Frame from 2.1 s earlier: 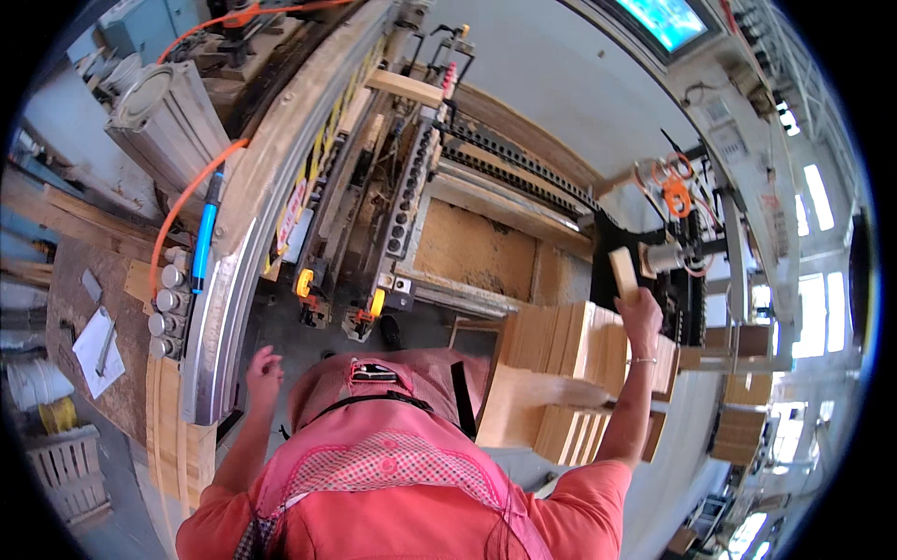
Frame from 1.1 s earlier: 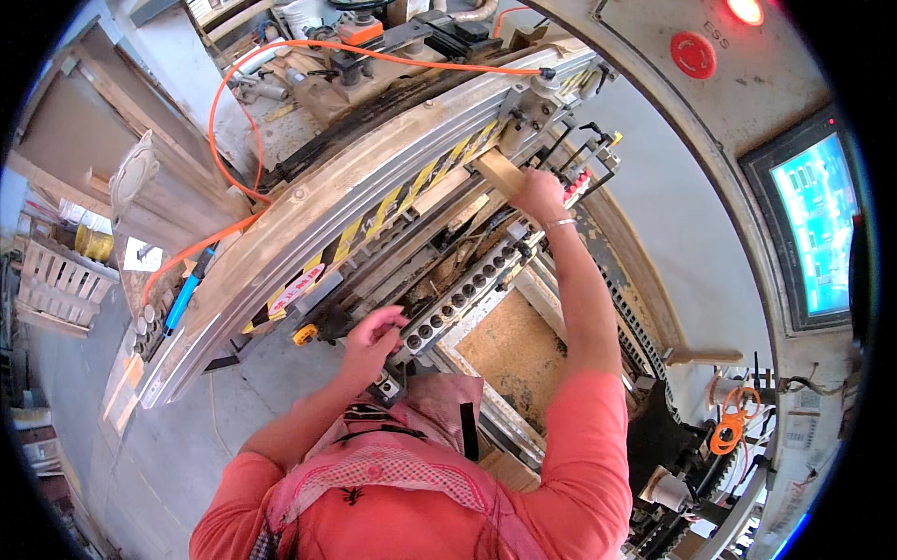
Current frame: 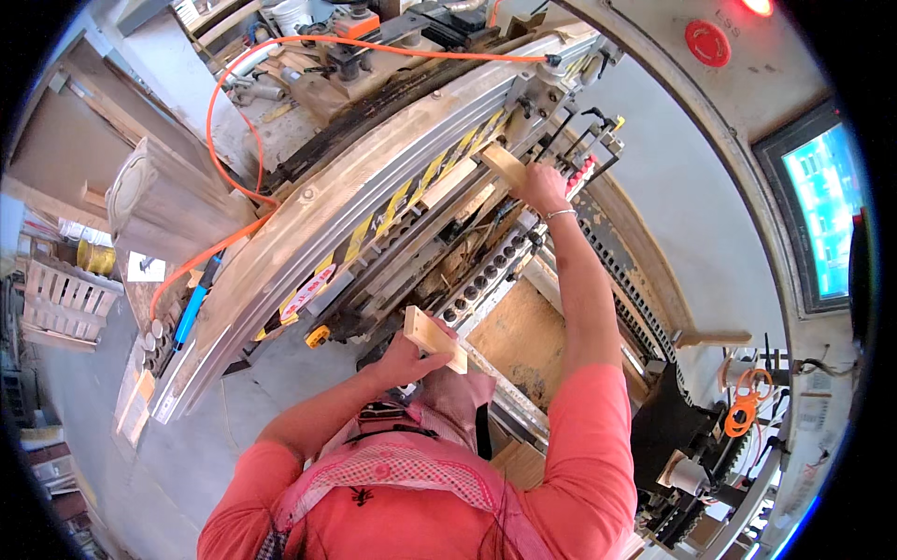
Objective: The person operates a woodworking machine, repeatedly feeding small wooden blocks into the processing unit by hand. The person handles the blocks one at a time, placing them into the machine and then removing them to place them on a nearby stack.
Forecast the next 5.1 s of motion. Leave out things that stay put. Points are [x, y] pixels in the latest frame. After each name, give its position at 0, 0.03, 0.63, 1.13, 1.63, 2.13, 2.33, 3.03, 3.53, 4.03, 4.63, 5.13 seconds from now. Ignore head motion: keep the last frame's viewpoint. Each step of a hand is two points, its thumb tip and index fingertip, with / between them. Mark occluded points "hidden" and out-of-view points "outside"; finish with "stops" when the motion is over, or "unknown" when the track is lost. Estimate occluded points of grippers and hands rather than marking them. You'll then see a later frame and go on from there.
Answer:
small wooden block: [435, 339] [435, 339] [438, 335] [435, 334] [435, 335] [435, 337] [434, 337] [424, 324] [426, 311] [444, 329] stops
left hand: [446, 359]/[449, 338] [446, 360]/[449, 338] [443, 358]/[449, 337] [442, 354]/[444, 337] [443, 356]/[443, 335] [443, 360]/[443, 333] [442, 359]/[441, 331] [420, 314]/[437, 305] [446, 336]/[442, 324] [459, 352]/[457, 333] [452, 346]/[447, 323] [450, 347]/[443, 321]
right hand: [513, 192]/[531, 181] [513, 191]/[531, 180] [514, 187]/[526, 180] [505, 186]/[523, 177] [499, 182]/[517, 171] [502, 180]/[514, 174] [503, 179]/[516, 173] [504, 178]/[519, 170] [507, 181]/[526, 171] [510, 182]/[528, 172] [502, 178]/[522, 168] [502, 180]/[519, 171]

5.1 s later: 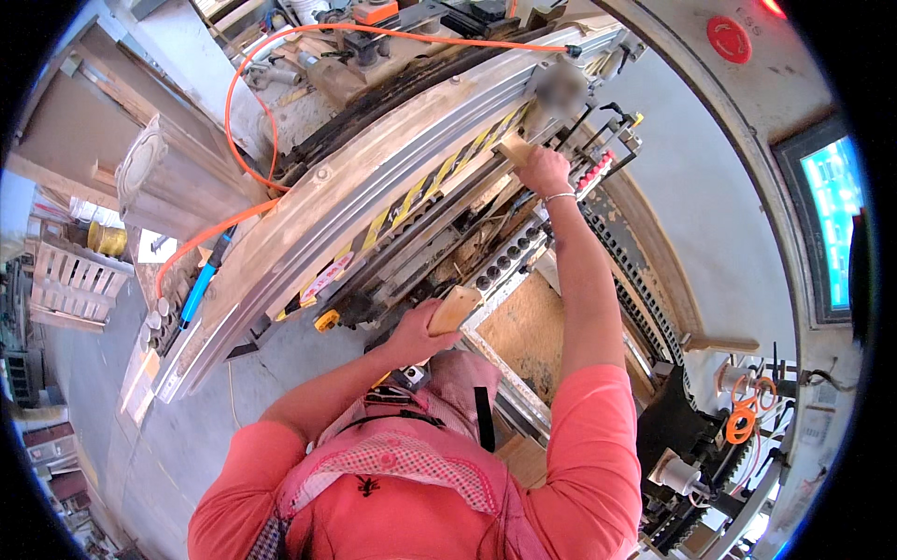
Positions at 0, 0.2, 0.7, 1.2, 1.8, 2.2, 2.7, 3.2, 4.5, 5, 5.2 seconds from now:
small wooden block: [453, 312] [452, 311] [449, 309] [450, 309] [451, 309] [451, 310] [451, 310] [451, 310] [275, 398] [220, 270] [234, 258]
small wooden block: [524, 155] [525, 156] [521, 155] [518, 161] [517, 159] [518, 159] [519, 158] [516, 158] [508, 185] [482, 202] [482, 202]
left hand: [459, 337]/[453, 310] [458, 336]/[453, 309] [457, 337]/[451, 310] [457, 337]/[452, 311] [456, 339]/[451, 311] [456, 339]/[451, 311] [457, 339]/[450, 311] [454, 341]/[448, 313] [277, 382]/[284, 374] [214, 258]/[222, 256] [226, 246]/[230, 243]
right hand: [518, 171]/[535, 163] [518, 170]/[536, 161] [517, 172]/[536, 162] [514, 179]/[531, 171] [516, 173]/[524, 168] [511, 176]/[524, 169] [506, 176]/[526, 168] [505, 176]/[524, 168] [507, 215]/[519, 193] [489, 311]/[499, 297] [487, 371]/[499, 358]

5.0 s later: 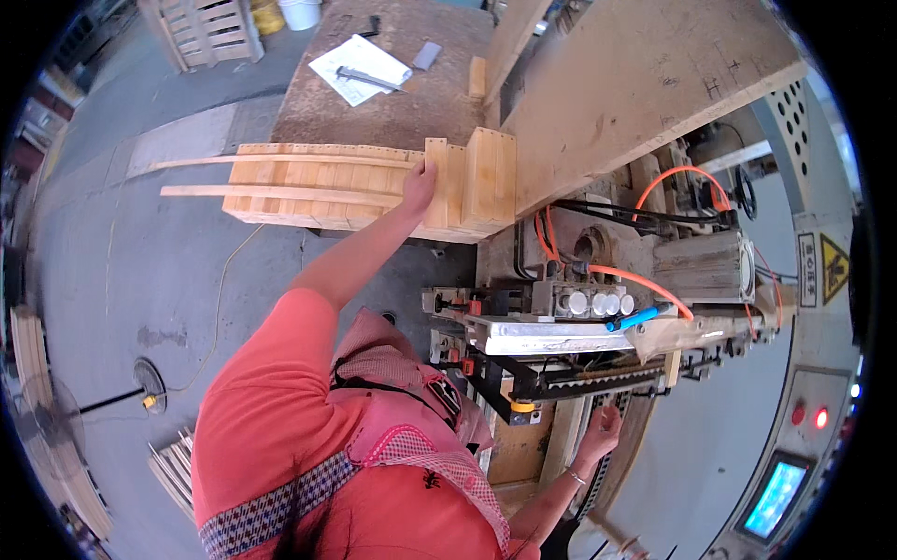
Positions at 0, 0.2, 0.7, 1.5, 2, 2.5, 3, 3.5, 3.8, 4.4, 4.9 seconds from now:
small wooden block: [436, 182] [448, 183] [445, 180] [460, 180] hidden hidden hidden hidden hidden hidden hidden
small wooden block: [673, 368] [673, 368] [673, 368] [673, 368] [682, 353] [683, 358] [598, 443] [534, 494] [536, 507] [572, 481] [612, 415]
small wooden block: hidden hidden hidden hidden hidden hidden hidden outside outside [540, 475] [626, 426]
left hand: [435, 165]/[436, 169] [445, 164]/[445, 163] [443, 159]/[443, 157] [448, 293]/[453, 292] [594, 398]/[599, 396] [593, 394]/[600, 386] [569, 451]/[576, 441] [521, 481]/[522, 480] [523, 492]/[524, 488] [544, 477]/[551, 468] [593, 406]/[603, 402]
right hand: [601, 411]/[610, 407] [569, 444]/[578, 441] [530, 462]/[535, 459] [587, 460]/[589, 461] [660, 361]/[673, 358] [660, 365]/[669, 364] [551, 446]/[563, 437] outside outside [521, 476]/[539, 478] [609, 437]/[622, 429]

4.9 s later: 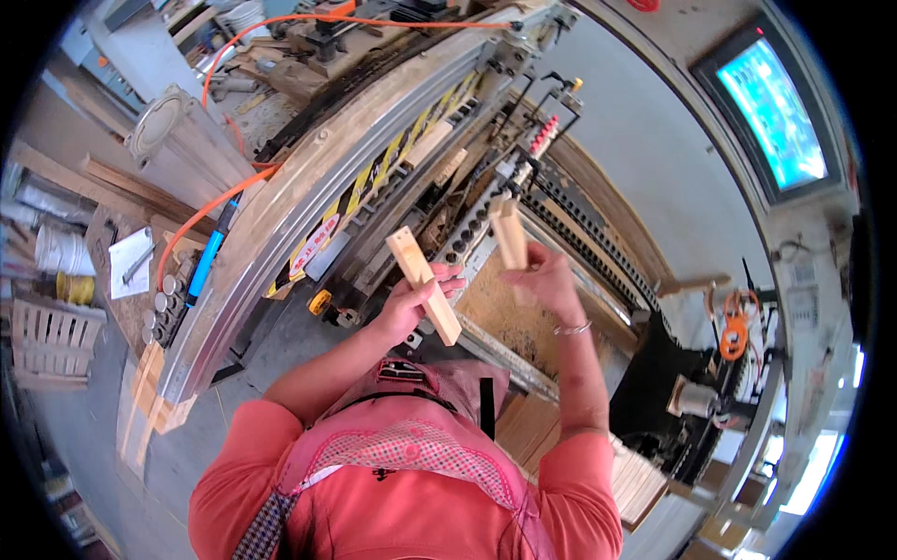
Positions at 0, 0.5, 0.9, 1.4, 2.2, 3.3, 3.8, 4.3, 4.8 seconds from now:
small wooden block: [423, 286] [404, 279] [402, 275] [402, 275] [403, 275] [405, 275] [405, 277] [404, 275] [396, 276]
small wooden block: [512, 249] [486, 133] [474, 136] [474, 135] [472, 134] [470, 132] stops
left hand: [431, 284]/[445, 266] [410, 266]/[417, 270] stops
right hand: [505, 278]/[515, 255] [493, 153]/[502, 140] [477, 156]/[492, 144] [474, 150]/[492, 143] [473, 151]/[489, 141] [475, 144]/[483, 139] [476, 142]/[483, 139] [457, 139]/[460, 136] [452, 138]/[455, 132]

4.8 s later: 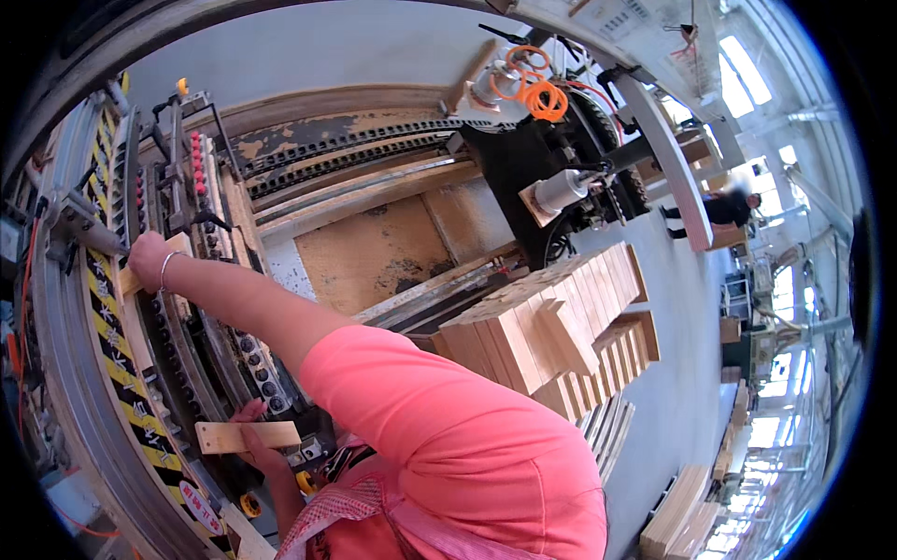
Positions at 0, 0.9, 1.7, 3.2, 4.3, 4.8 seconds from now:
small wooden block: [248, 435] [257, 429] [256, 424] [258, 426] outside [208, 537]
small wooden block: [151, 265] [146, 264] [139, 272] [137, 263] [143, 288] [145, 283]
left hand: [243, 425]/[248, 415] [260, 419]/[265, 407] [261, 412]/[262, 405] [263, 413]/[264, 409] outside [201, 547]/[201, 539]
right hand: [150, 282]/[147, 273] [169, 273]/[170, 259] [163, 265]/[166, 254] [160, 256]/[161, 242] [167, 284]/[152, 259] [347, 350]/[337, 338]

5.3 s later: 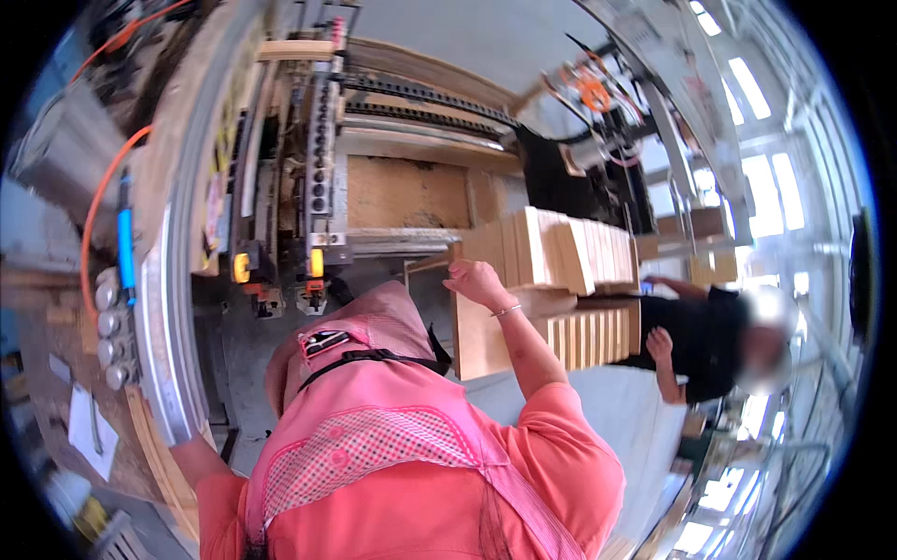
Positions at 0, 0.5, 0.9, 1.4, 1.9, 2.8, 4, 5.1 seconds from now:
small wooden block: [296, 50] [296, 50] [296, 50] [296, 50] [296, 50] [368, 191] [343, 206] [303, 188]
small wooden block: [575, 258] [578, 257] [587, 257] [444, 115] [287, 50] [390, 204] [399, 192] [285, 53]
left hand: [130, 357]/[133, 358] [148, 379]/[146, 379] [194, 377]/[177, 368] [290, 277]/[284, 258] [308, 250]/[301, 236] [372, 195]/[365, 187] [322, 194]/[357, 182] [310, 204]/[316, 197]
right hand: [447, 282]/[453, 270] [565, 257]/[587, 252] [577, 263]/[591, 264] [452, 139]/[463, 121] [295, 65]/[300, 52] [370, 229]/[365, 211] [391, 235]/[379, 214] [297, 71]/[301, 58]

